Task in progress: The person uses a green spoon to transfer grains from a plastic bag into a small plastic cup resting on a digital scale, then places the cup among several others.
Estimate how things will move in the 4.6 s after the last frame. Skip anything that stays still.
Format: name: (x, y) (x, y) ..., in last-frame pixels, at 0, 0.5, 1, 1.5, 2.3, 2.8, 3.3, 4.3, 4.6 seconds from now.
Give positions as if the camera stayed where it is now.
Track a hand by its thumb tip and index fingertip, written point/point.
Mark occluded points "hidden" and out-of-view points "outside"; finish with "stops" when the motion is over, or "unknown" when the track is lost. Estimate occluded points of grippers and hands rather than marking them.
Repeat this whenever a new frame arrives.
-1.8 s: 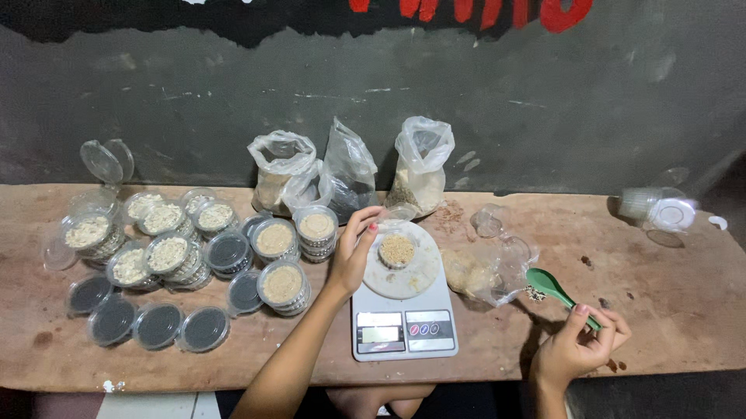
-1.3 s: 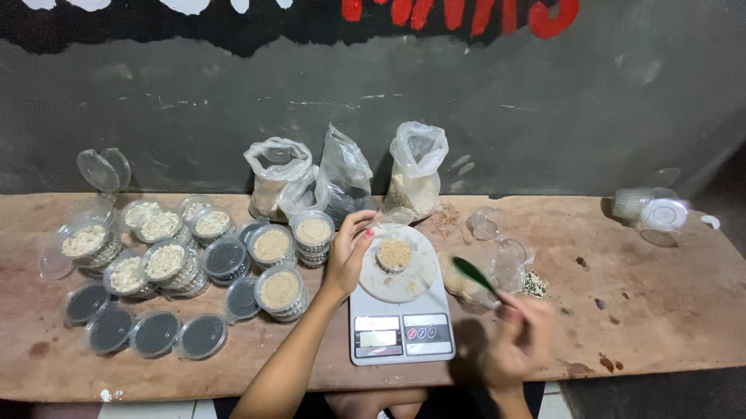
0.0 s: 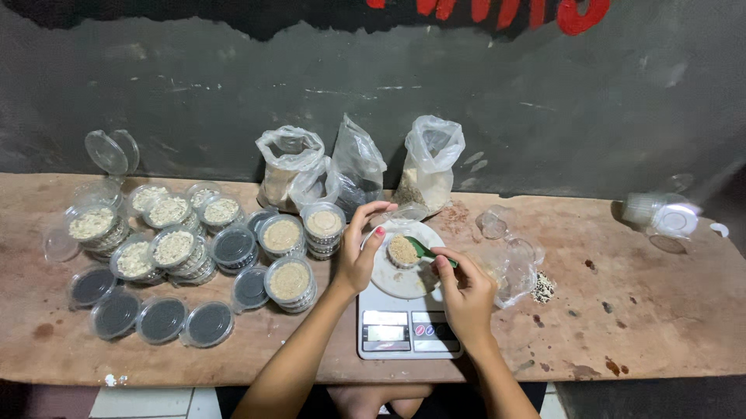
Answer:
green plastic spoon: (428, 251) (428, 252) (431, 251) (433, 252) (546, 285) (498, 280) stops
small clear lidded plastic cup: (403, 251) (403, 251) (403, 251) (403, 251) (403, 251) (403, 251) (408, 251) (397, 230) (398, 231)
left hand: (382, 226)/(391, 204) (382, 226)/(391, 205) (381, 226)/(385, 202) (381, 225)/(383, 202) (380, 228)/(373, 197) (404, 245)/(377, 197) (426, 272)/(393, 207) (413, 243)/(381, 218) (416, 244)/(383, 221)
right hand: (441, 257)/(434, 249) (453, 253)/(442, 250) (455, 263)/(447, 255) (457, 264)/(449, 257) (579, 306)/(571, 295) (517, 301)/(526, 278) (439, 237)/(437, 218) (448, 229)/(431, 199) (452, 229)/(434, 194)

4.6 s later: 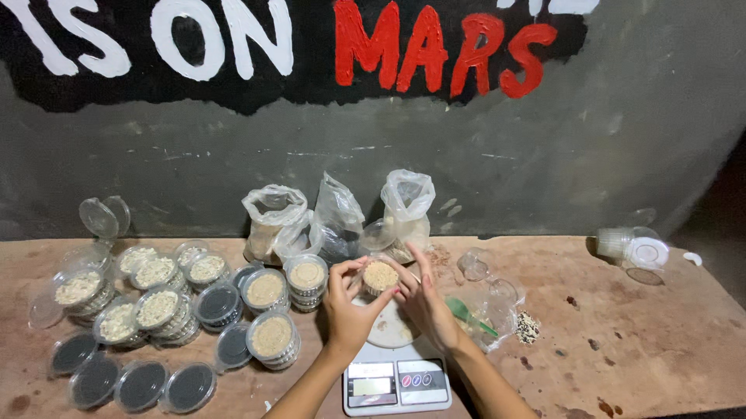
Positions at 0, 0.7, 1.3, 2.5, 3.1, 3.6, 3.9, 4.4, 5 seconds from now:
small clear lidded plastic cup: (379, 278) (398, 289) (386, 295) (395, 300) (397, 300) (398, 304) (397, 305) (383, 318) (314, 334)
left hand: (395, 290)/(362, 269) (407, 308)/(378, 270) (399, 302)/(387, 277) (402, 314)/(392, 284) (402, 313)/(396, 287) (403, 317)/(398, 293) (403, 318)/(397, 293) (400, 328)/(385, 300) (313, 390)/(317, 392)
right hand: (424, 273)/(408, 241) (419, 289)/(408, 252) (396, 301)/(390, 282) (405, 296)/(396, 280) (407, 297)/(395, 281) (409, 300)/(398, 284) (405, 299)/(397, 285) (391, 328)/(392, 296) (329, 333)/(325, 325)

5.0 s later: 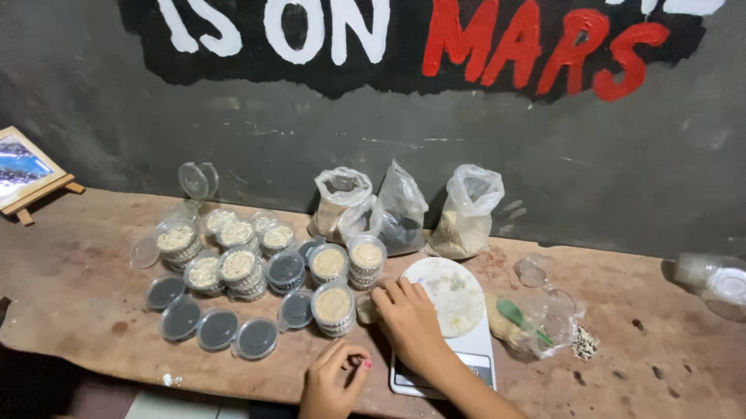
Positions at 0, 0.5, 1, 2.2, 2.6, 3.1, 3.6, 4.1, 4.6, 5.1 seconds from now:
green plastic spoon: (521, 320) (521, 320) (521, 320) (521, 320) (521, 320) (541, 324) (535, 331) (543, 329) (587, 336) (582, 331)
small clear lidded plastic cup: (530, 271) (530, 271) (530, 271) (525, 329) (481, 288) (476, 288) (484, 298) (481, 293) (480, 295) (494, 306)
small clear bag of tan grains: (532, 321) (532, 321) (532, 321) (532, 321) (526, 325) (545, 322) (554, 338) (561, 334) (579, 325) (599, 326)
left hand: (364, 359)/(367, 362) (365, 352)/(366, 342) (355, 354)/(360, 349) (547, 370)/(559, 281) (498, 287)/(481, 247) (493, 289)/(476, 249) (500, 298)/(487, 255) (501, 295)/(488, 266) (502, 296)/(488, 266) (510, 327)/(497, 272)
right hand: (382, 311)/(380, 303) (371, 328)/(383, 316) (629, 325)/(626, 314) (571, 297)/(588, 275) (542, 327)/(532, 323) (566, 330)/(564, 322) (559, 367)/(565, 363) (553, 362)/(564, 365) (579, 343)/(590, 361) (584, 346)/(583, 359)

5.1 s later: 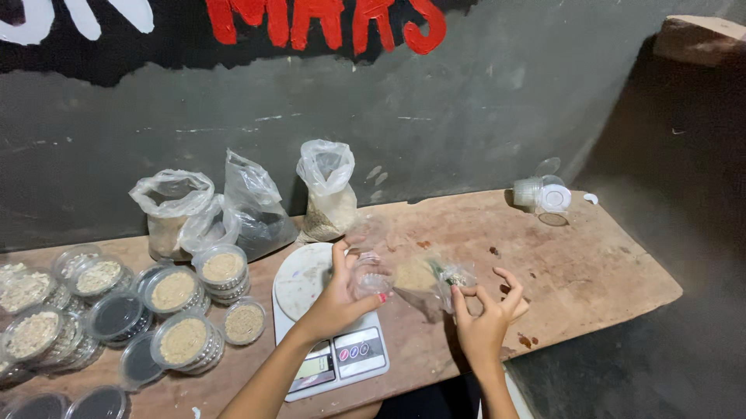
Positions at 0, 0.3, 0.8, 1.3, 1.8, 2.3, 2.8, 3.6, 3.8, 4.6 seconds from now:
green plastic spoon: (445, 279) (433, 296) (455, 297) (495, 306) (438, 311) (444, 282) (425, 304) (493, 303) (490, 292) (403, 265)
small clear lidded plastic cup: (369, 279) (376, 275) (380, 289) (399, 313) (400, 320) (378, 279) (376, 274) (391, 292) (400, 307) (380, 275)
left hand: (386, 295)/(365, 246) (386, 291)/(365, 240) (396, 310)/(378, 247) (403, 334)/(399, 261) (410, 347)/(405, 269) (392, 292)/(357, 234) (389, 287)/(351, 231) (402, 311)/(382, 246) (405, 331)/(397, 261) (390, 291)/(354, 235)
right hand: (455, 288)/(456, 299) (440, 297)/(442, 305) (478, 302)/(475, 307) (533, 311)/(528, 319) (457, 329)/(463, 336) (460, 293)/(465, 300) (434, 299)/(436, 300) (531, 307)/(525, 311) (528, 294)/(523, 299) (455, 295)/(467, 260)

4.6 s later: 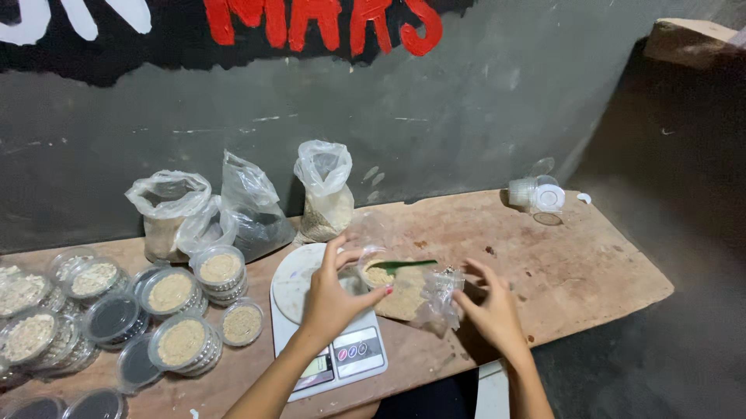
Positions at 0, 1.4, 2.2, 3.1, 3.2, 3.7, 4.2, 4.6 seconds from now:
green plastic spoon: (401, 264) (428, 296) (441, 276) (431, 290) (428, 293) (431, 292) (440, 294) (491, 295)
small clear lidded plastic cup: (378, 275) (392, 296) (383, 281) (380, 278) (379, 278) (379, 278) (380, 279) (386, 284)
left hand: (388, 290)/(352, 235) (403, 317)/(389, 250) (391, 298)/(367, 240) (390, 295)/(362, 237) (390, 295)/(364, 238) (391, 294)/(364, 236) (390, 296)/(362, 236) (394, 303)/(371, 242)
right hand: (453, 294)/(464, 259) (450, 316)/(434, 300) (453, 285)/(455, 285) (450, 298)/(444, 289) (449, 297)/(438, 290) (454, 296)/(450, 290) (469, 293)/(459, 288) (534, 300)/(524, 292)

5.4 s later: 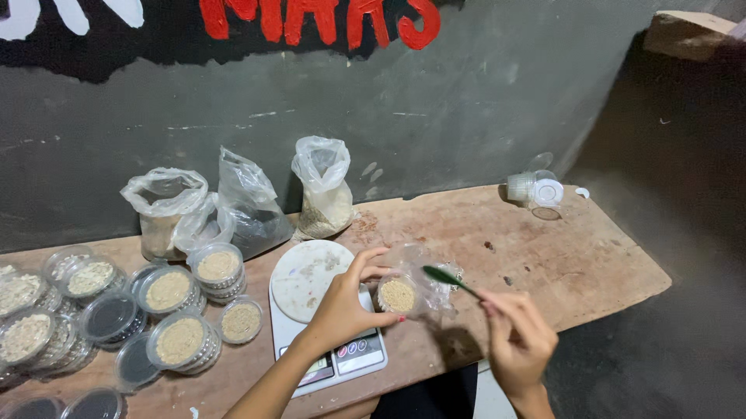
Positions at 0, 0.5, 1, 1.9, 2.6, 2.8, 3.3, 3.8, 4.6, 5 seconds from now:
green plastic spoon: (452, 280) (431, 284) (420, 294) (418, 298) (466, 296) (485, 296) (448, 293) (430, 294) (471, 291) (419, 292)
small clear lidded plastic cup: (396, 296) (376, 270) (376, 270) (375, 269) (377, 270) (380, 276) (396, 300) (399, 300) (374, 270) (374, 270)
left hand: (401, 318)/(390, 251) (387, 284)/(354, 233) (386, 286)/(353, 234) (386, 286)/(355, 234) (388, 286)/(355, 233) (390, 292)/(358, 239) (402, 322)/(393, 261) (403, 323)/(395, 261) (384, 287)/(352, 232) (384, 288)/(355, 234)
right hand: (486, 305)/(482, 294) (459, 291)/(450, 285) (445, 285)/(436, 291) (434, 300)/(426, 296) (497, 297)/(485, 290) (523, 298)/(512, 293) (488, 294)/(477, 284) (462, 295)/(448, 291) (506, 292)/(498, 284) (451, 292)/(443, 293)

